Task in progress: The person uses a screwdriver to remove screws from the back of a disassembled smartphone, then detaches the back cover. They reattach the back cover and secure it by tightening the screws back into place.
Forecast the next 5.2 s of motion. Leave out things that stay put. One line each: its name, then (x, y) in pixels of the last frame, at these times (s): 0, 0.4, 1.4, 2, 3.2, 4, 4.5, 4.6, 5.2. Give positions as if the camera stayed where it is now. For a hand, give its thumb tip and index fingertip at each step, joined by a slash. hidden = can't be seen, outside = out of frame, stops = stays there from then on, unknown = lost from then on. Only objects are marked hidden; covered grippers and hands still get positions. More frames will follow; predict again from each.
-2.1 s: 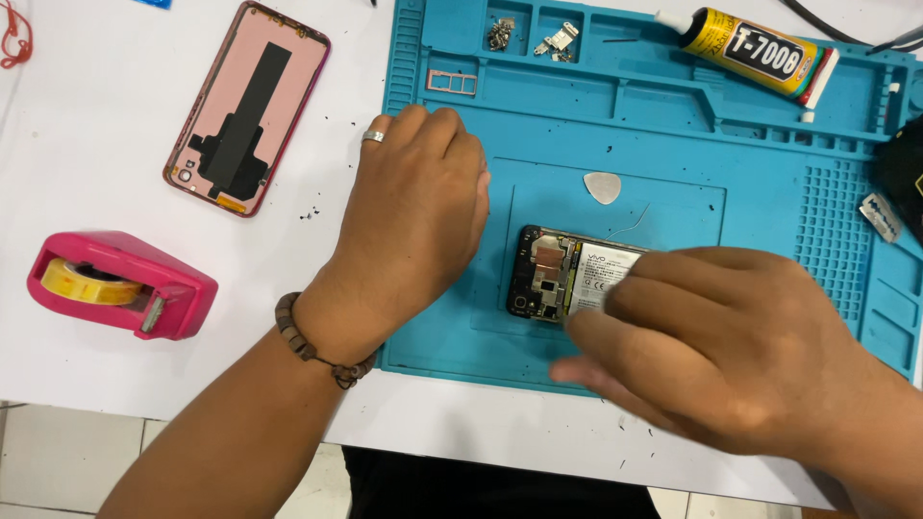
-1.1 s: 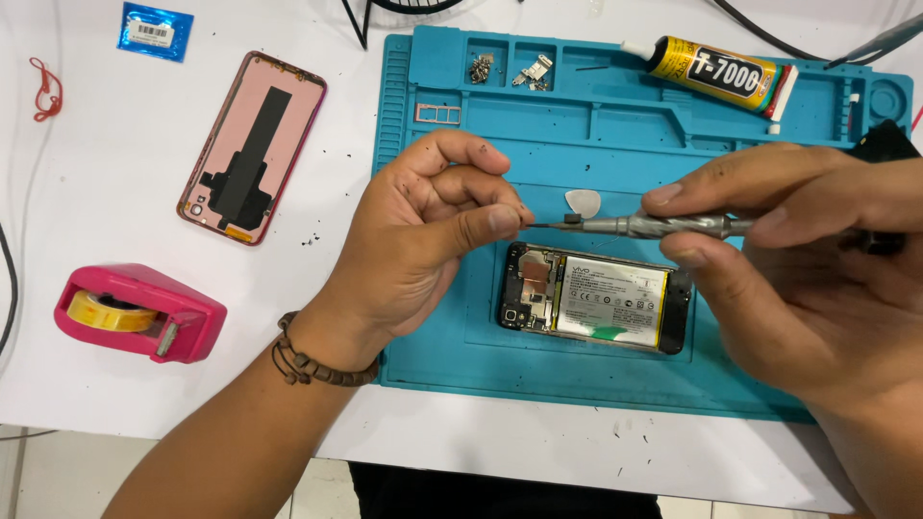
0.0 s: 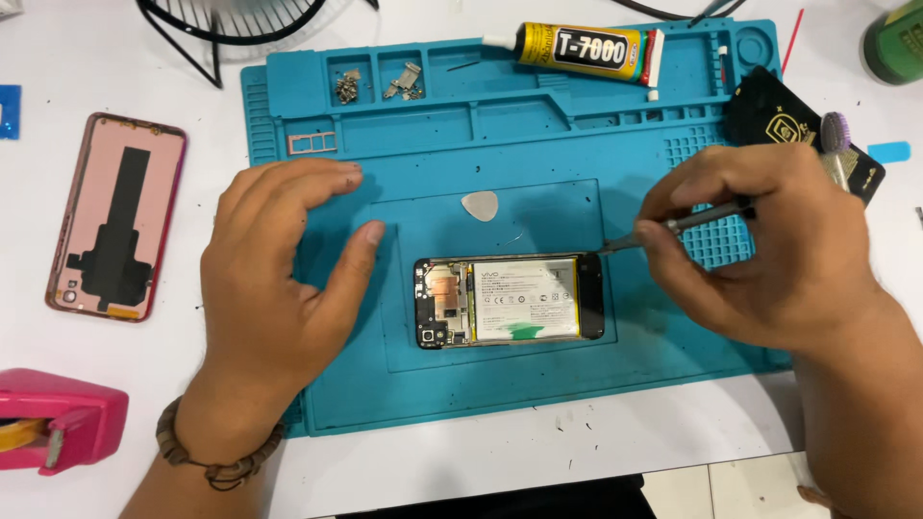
silver precision screwdriver: (695, 219) (689, 221) (659, 241) (660, 250) (642, 262) (659, 312) (641, 341) (645, 322) (686, 255)
left hand: (372, 218)/(354, 185) (392, 229)/(382, 208) (323, 240)/(334, 234) (351, 231)/(353, 244) (457, 288)/(443, 245) (475, 327)/(461, 279) (483, 313)/(467, 264) (495, 317)/(478, 270) (375, 227)/(357, 190)
right hand: (645, 231)/(689, 194) (636, 231)/(661, 215) (623, 253)/(651, 237) (600, 256)/(643, 232) (593, 259)/(636, 240) (635, 352)/(731, 313) (591, 366)/(690, 388) (613, 358)/(676, 340) (637, 275)/(675, 244)

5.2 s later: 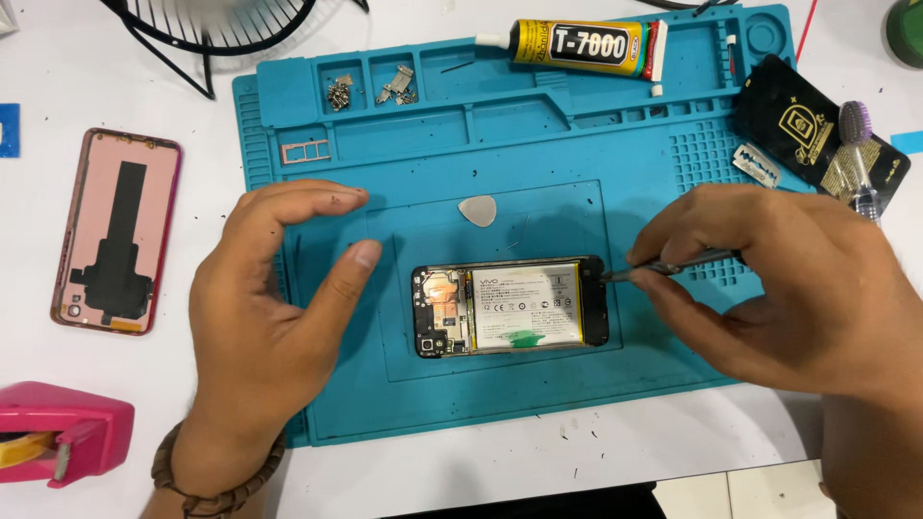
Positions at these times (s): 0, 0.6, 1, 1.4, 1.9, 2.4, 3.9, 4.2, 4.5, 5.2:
silver precision screwdriver: (689, 261) (675, 265) (630, 286) (642, 299) (640, 293) (618, 291) (662, 335) (654, 341) (655, 323) (699, 266)
left hand: (366, 239)/(346, 202) (376, 240)/(365, 222) (372, 239)/(362, 224) (341, 241)/(348, 227) (348, 257)/(354, 247) (357, 252)/(357, 255) (479, 349)/(464, 296) (479, 334)/(463, 290) (499, 331)/(483, 279) (386, 259)/(354, 212)
right hand: (638, 282)/(678, 251) (628, 280)/(665, 258) (598, 303)/(652, 282) (586, 325)/(649, 294) (605, 302)/(651, 284) (630, 277)/(632, 284) (651, 370)/(729, 351) (629, 368)/(704, 373) (627, 354)/(691, 350) (654, 270)/(687, 268)

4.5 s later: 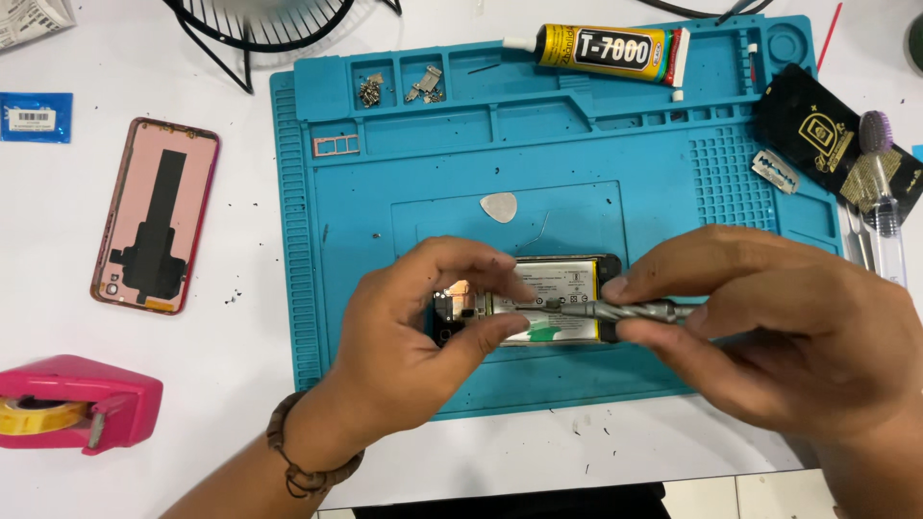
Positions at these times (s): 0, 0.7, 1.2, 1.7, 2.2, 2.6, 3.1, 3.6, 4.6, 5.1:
silver precision screwdriver: (671, 311) (715, 258) (709, 262) (701, 292) (681, 287) (688, 292) (689, 287) (685, 322) (667, 325) (691, 301)
left hand: (517, 316)/(504, 265) (413, 241)/(386, 195) (414, 240)/(394, 201) (362, 244)/(370, 235) (394, 253)/(395, 256) (412, 260)/(405, 270) (457, 283)/(443, 240) (489, 314)/(470, 264) (507, 311)/(487, 274) (504, 309)/(488, 247)
right hand: (642, 342)/(705, 337) (670, 263)/(703, 260) (663, 261)/(702, 266) (640, 300)/(690, 283) (668, 285)/(665, 282) (633, 303)/(682, 286) (649, 283)/(679, 277) (673, 352)/(728, 343) (639, 353)/(680, 362) (679, 322)/(719, 339)

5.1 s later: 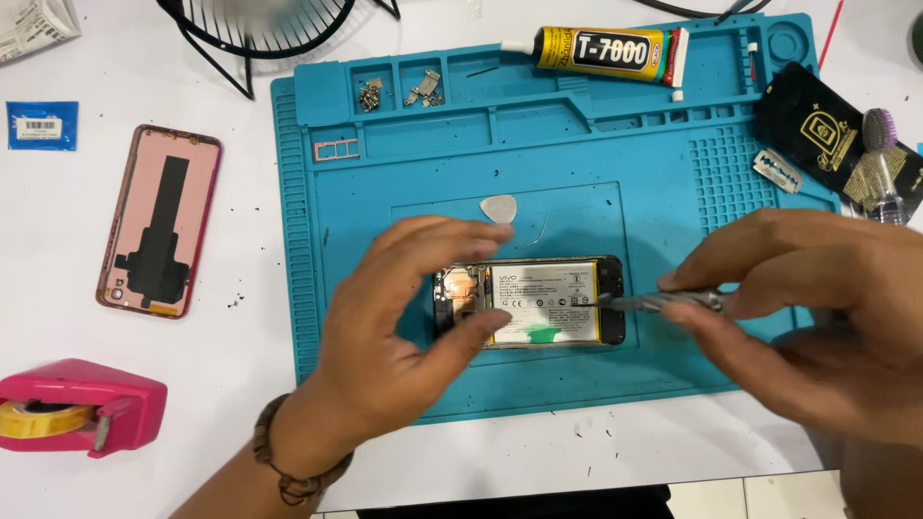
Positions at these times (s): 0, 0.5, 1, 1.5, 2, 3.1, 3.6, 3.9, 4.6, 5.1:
silver precision screwdriver: (692, 301) (677, 297) (670, 305) (683, 314) (681, 316) (684, 313) (672, 326) (670, 344) (728, 225) (718, 230)
left hand: (505, 310)/(488, 249) (419, 249)/(402, 206) (414, 246)/(399, 216) (364, 249)/(361, 238) (371, 239)/(365, 250) (499, 321)/(485, 272) (499, 325)/(485, 276) (511, 317)/(493, 280) (405, 241)/(373, 185) (404, 231)/(388, 197)
right hand: (680, 322)/(721, 340) (669, 305)/(707, 309) (652, 320)/(699, 316) (654, 357)/(652, 287) (633, 316)/(686, 314) (704, 327)/(783, 309) (650, 360)/(722, 365) (633, 371)/(689, 386) (689, 232)/(710, 201) (674, 234)/(700, 214)

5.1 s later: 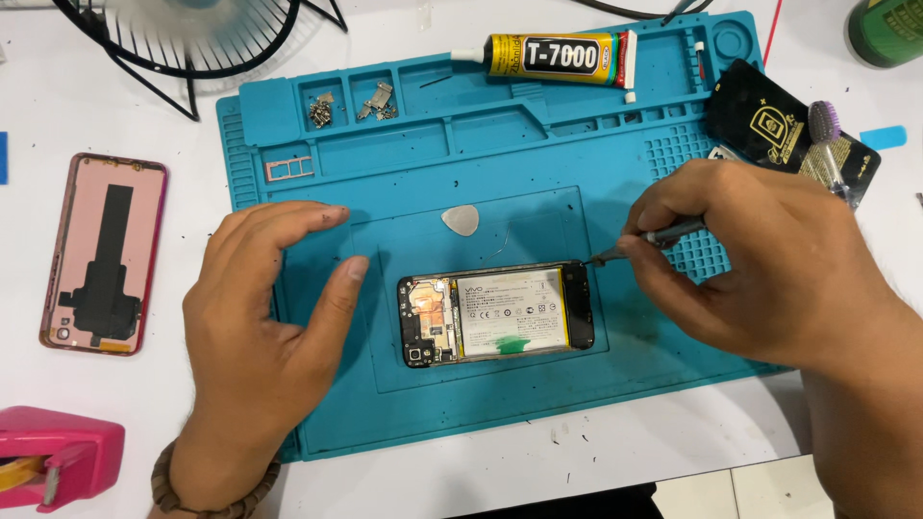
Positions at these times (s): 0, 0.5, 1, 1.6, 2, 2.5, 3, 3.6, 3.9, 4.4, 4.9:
silver precision screwdriver: (671, 234) (661, 250) (660, 250) (649, 255) (648, 257) (752, 237) (705, 257) (700, 277) (696, 274) (677, 272) (649, 291)
left hand: (356, 254)/(336, 220) (309, 267)/(323, 257) (327, 255)/(331, 261) (333, 247)/(328, 258) (372, 247)/(376, 241) (539, 272)/(513, 191) (530, 286)/(509, 210) (522, 278)/(498, 229) (547, 293)/(537, 242) (545, 290)/(539, 224) (541, 288)/(535, 225)
right hand: (629, 238)/(652, 219) (600, 257)/(649, 258) (646, 255)/(631, 231) (642, 246)/(651, 253) (616, 256)/(657, 254) (718, 253)/(833, 238) (692, 267)/(794, 255) (676, 297)/(767, 305) (659, 293)/(753, 276) (636, 280)/(687, 275) (593, 302)/(663, 285)

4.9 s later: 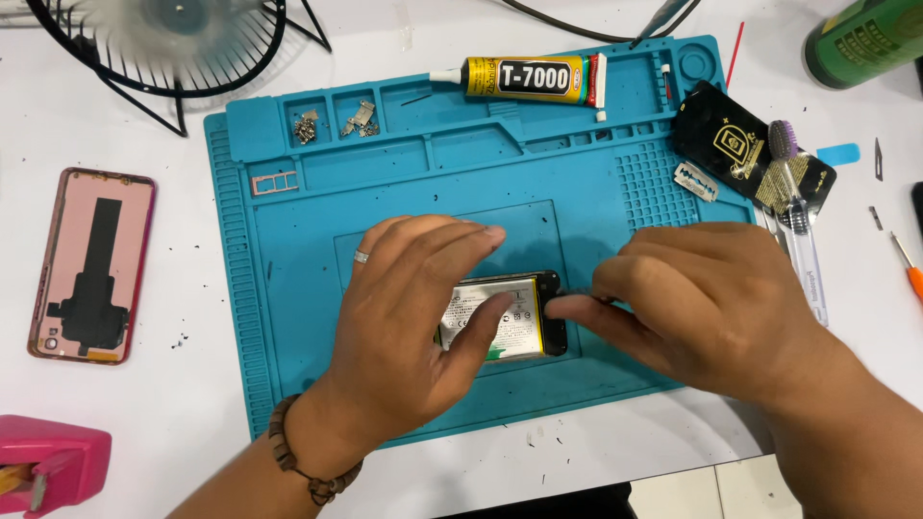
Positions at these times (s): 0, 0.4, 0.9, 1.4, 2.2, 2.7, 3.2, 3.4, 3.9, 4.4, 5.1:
silver precision screwdriver: (606, 298) (608, 293) (616, 275) (597, 288) (624, 267) (633, 319) (628, 325) (620, 342) (603, 334) (618, 285) (585, 346)
left hand: (507, 296)/(500, 238) (436, 252)/(439, 217) (300, 278)/(289, 268) (324, 261)/(318, 267) (445, 318)/(428, 264) (474, 347)/(454, 293) (467, 341)/(444, 290) (456, 332)/(430, 287) (443, 335)/(416, 283) (253, 223)/(239, 196) (250, 214)/(248, 219)
right hand: (556, 309)/(618, 293) (550, 323)/(603, 278) (572, 292)/(609, 250) (589, 294)/(584, 275) (579, 272)/(621, 271) (611, 340)/(694, 311) (601, 345)/(692, 322) (601, 356)/(682, 370) (585, 350)/(655, 361) (606, 301)/(656, 269) (587, 360)/(616, 348)

